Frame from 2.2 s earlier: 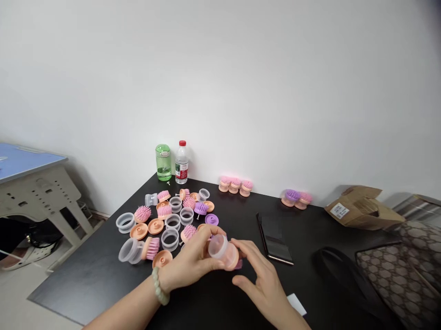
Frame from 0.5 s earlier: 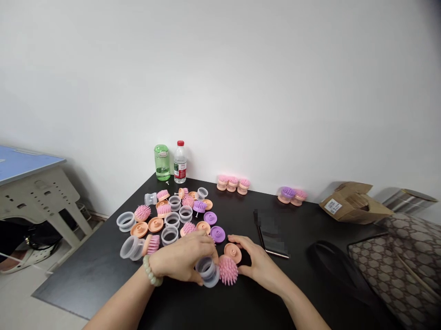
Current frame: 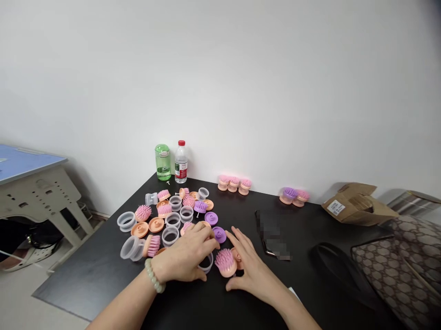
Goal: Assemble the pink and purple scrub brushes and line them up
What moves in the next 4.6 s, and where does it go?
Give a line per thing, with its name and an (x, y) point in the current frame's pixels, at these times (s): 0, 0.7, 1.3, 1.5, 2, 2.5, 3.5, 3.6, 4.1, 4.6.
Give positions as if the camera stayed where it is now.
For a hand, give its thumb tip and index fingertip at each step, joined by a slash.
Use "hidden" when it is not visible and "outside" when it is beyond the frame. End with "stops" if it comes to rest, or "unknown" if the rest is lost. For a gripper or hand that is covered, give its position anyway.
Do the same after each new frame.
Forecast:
clear plastic brush body: (205, 262) (187, 253) (174, 247) stops
peach round brush cap: (237, 258) (228, 242) (221, 230) stops
pink bristle brush head: (225, 262) (196, 238) (182, 227) stops
pink bristle brush head: (245, 183) (245, 183) (242, 181) (239, 181) (230, 206) (234, 247) (232, 247) (233, 247) (237, 247) (236, 284)
clear plastic brush body: (244, 189) (244, 189) (235, 198) (231, 201) (224, 209) (220, 245) (217, 248) (218, 249) (226, 249) (216, 285)
peach round brush cap: (243, 192) (243, 192) (239, 189) (238, 189) (219, 210) (213, 246) (208, 250) (209, 250) (213, 249) (199, 285)
left hand: (207, 281)/(219, 251) (204, 258)/(212, 228) (214, 258)/(221, 230) (215, 260)/(219, 229) (209, 247)/(218, 224) (221, 250)/(219, 244) (220, 256)/(217, 244) (220, 256)/(217, 244) (222, 259)/(219, 243) (212, 267)/(220, 264)
right hand: (226, 287)/(223, 232) (207, 236)/(209, 211) (238, 189)/(241, 178) (237, 185)/(240, 179) (228, 207)/(233, 203) (221, 248)/(222, 235) (223, 256)/(225, 229) (223, 255)/(223, 233) (215, 263)/(221, 236) (222, 293)/(219, 291)

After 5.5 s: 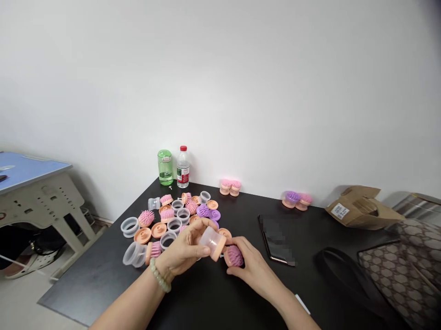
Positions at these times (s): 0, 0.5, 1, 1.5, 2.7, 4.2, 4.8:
pink bristle brush head: (234, 257) (230, 266) (230, 266) (230, 266) (219, 252) hidden (212, 232)
clear plastic brush body: (210, 241) (220, 250) (213, 243) (208, 265) hidden hidden (198, 234)
peach round brush cap: (218, 247) (230, 254) (237, 255) (247, 258) (226, 248) stops
purple bristle brush head: (292, 196) (292, 196) (292, 196) (292, 196) (292, 196) hidden (234, 248)
clear plastic brush body: (289, 201) (289, 201) (289, 201) (289, 201) (289, 201) hidden (221, 252)
peach round brush cap: (288, 204) (288, 204) (288, 204) (288, 204) (288, 204) hidden (214, 255)
left hand: (213, 253)/(215, 230) (229, 269)/(224, 243) (216, 232)/(210, 242) (208, 283)/(218, 253) (220, 263)/(225, 237) (235, 268)/(227, 237) (226, 260)/(224, 246)
right hand: (233, 269)/(225, 247) (229, 260)/(225, 239) (242, 258)/(234, 252) (253, 269)/(252, 260) (225, 264)/(226, 232) unknown

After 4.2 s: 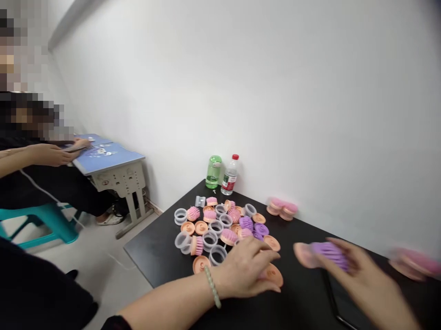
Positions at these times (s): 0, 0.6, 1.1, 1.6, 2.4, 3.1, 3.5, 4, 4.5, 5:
purple bristle brush head: hidden (290, 277) (296, 285) (293, 282) (335, 308) (281, 299) (283, 298) (286, 296) (286, 296) (285, 288)
clear plastic brush body: hidden (273, 273) (278, 278) (276, 277) (264, 271) (268, 261) (276, 278) (270, 266) (265, 301) (261, 292)
peach round brush cap: hidden (263, 273) (267, 275) (266, 274) (250, 268) (280, 273) (290, 290) (304, 294) (308, 312) (301, 301)
left hand: (290, 298)/(281, 259) (276, 285)/(276, 268) (275, 287)/(278, 273) (275, 290)/(275, 274) (266, 255)/(276, 273) (282, 278)/(271, 252) (287, 302)/(282, 271) (274, 255)/(265, 263) outside/(279, 296) (262, 303)/(274, 292)

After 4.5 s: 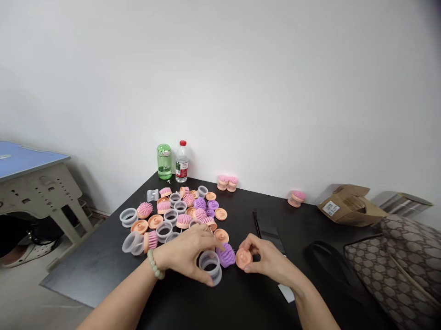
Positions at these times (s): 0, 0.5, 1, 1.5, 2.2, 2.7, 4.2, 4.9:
purple bristle brush head: (226, 255) (227, 248) (226, 230) stops
clear plastic brush body: (210, 268) (211, 260) (203, 238) (196, 221) stops
peach round brush cap: (243, 258) (239, 252) (235, 246) stops
pink bristle brush head: (233, 181) (233, 181) (233, 181) (233, 181) (233, 186) (229, 231) (229, 242) (236, 265)
clear plastic brush body: (232, 186) (232, 186) (232, 186) (232, 186) (230, 191) (217, 233) (215, 243) (213, 260)
peach round brush cap: (231, 189) (231, 189) (231, 189) (231, 189) (229, 193) (211, 235) (208, 245) (199, 258)
left hand: (220, 288)/(222, 258) (213, 269)/(220, 255) (218, 260)/(215, 239) (230, 269)/(229, 252) (227, 258)/(226, 241) (224, 253)/(219, 228) (222, 253)/(217, 241) (214, 236)/(217, 244)
right hand: (247, 267)/(247, 255) (223, 266)/(218, 234) (230, 233)/(232, 217) (236, 202)/(238, 193) (229, 183)/(233, 180) (221, 231)/(224, 224) (220, 252)/(222, 227) (229, 268)/(232, 255)

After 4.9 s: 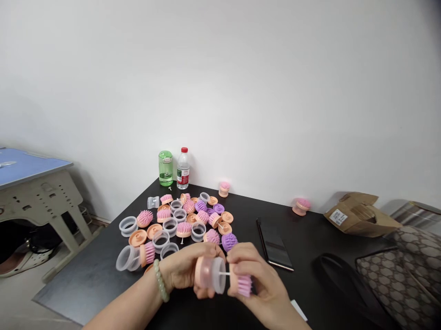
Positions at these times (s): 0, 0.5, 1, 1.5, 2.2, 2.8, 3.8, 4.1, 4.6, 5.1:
pink bristle brush head: (240, 282) (227, 272) hidden hidden (224, 259) (222, 255) (227, 258) stops
clear plastic brush body: (216, 275) (206, 233) (218, 254) (219, 261) (209, 276) hidden (210, 273) stops
peach round brush cap: (201, 273) (209, 244) (229, 263) (231, 270) (238, 282) (233, 281) stops
pink bristle brush head: (225, 185) (225, 185) (225, 185) (225, 185) (225, 185) (225, 185) (230, 214) (229, 248) (230, 250) (232, 253)
clear plastic brush body: (224, 191) (224, 191) (224, 191) (224, 191) (224, 191) (224, 191) (221, 217) (218, 250) (216, 252) (217, 254)
peach round brush cap: (223, 193) (223, 193) (223, 193) (223, 193) (223, 193) (223, 193) (215, 218) (212, 251) (209, 254) (210, 256)
left hand: (217, 248)/(219, 257) (208, 242)/(210, 221) (229, 283)/(219, 244) (220, 248)/(210, 248) (208, 295)/(216, 272) (227, 263)/(223, 250) (218, 250)/(218, 229) (220, 257)/(221, 248) (219, 258)/(220, 246) (223, 259)/(224, 250)
right hand: (234, 284)/(236, 271) (222, 288)/(218, 265) (225, 280)/(221, 246) (230, 269)/(224, 257) (242, 298)/(244, 286) (235, 217)/(231, 206) (223, 215)/(230, 205) (221, 256)/(225, 241) (225, 259)/(226, 240) (225, 263)/(227, 238)

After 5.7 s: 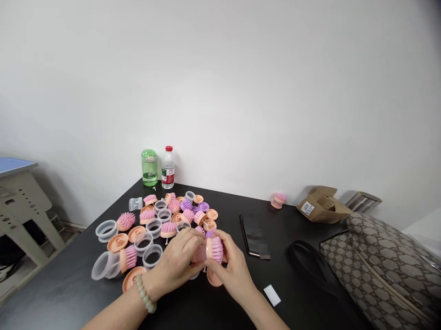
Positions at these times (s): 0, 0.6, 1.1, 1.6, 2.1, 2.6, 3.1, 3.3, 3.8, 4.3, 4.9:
pink bristle brush head: (215, 249) (216, 252) (217, 274) (235, 236) (230, 235) (225, 228) stops
clear plastic brush body: (201, 252) (201, 254) (197, 273) (196, 256) (196, 242) (203, 247) (202, 248) (201, 246) (201, 249) (194, 240) (204, 268)
peach round brush cap: (194, 254) (193, 256) (184, 276) (196, 271) (205, 250) (212, 251) (211, 254) (210, 249) (210, 254) (231, 236) (229, 242)
left hand: (207, 257)/(207, 248) (207, 264)/(206, 247) (201, 269)/(202, 255) (194, 270)/(205, 244) (203, 253)/(200, 232) (209, 264)/(206, 238) (208, 261)/(201, 241) (208, 257)/(201, 240) (208, 254)/(200, 243) (195, 230)/(195, 241) (199, 263)/(211, 252)
right hand: (207, 261)/(211, 233) (206, 264)/(208, 238) (208, 290)/(208, 258) (230, 237)/(233, 228) (224, 239)/(225, 224) (212, 257)/(207, 236) (210, 263)/(207, 243) (205, 274)/(210, 236) (205, 276)/(209, 238) (230, 243)/(229, 228) (236, 252)/(234, 249)

